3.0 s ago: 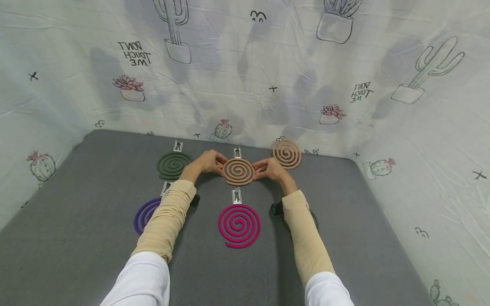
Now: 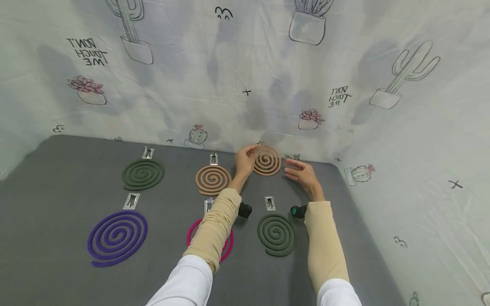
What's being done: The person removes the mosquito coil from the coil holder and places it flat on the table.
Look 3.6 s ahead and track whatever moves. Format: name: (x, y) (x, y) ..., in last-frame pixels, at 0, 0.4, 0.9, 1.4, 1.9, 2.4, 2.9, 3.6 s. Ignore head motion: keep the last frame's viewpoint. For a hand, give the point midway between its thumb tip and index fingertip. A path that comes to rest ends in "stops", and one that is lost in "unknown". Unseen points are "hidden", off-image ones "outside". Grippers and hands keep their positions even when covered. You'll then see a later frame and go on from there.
tan spiral mosquito coil: (266, 161) (267, 160) (266, 160) (267, 158) (273, 161) (271, 162) (270, 167) (270, 172)
left hand: (256, 151) (251, 154) (250, 155) (249, 154) (257, 159) (256, 160) (257, 164) (256, 171)

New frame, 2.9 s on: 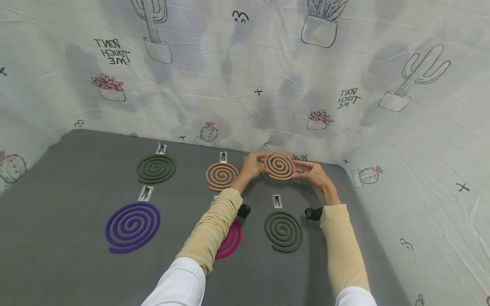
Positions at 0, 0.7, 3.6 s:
tan spiral mosquito coil: (279, 166) (278, 170) (276, 177)
left hand: (266, 163) (265, 170) (264, 179)
right hand: (291, 169) (290, 173) (288, 179)

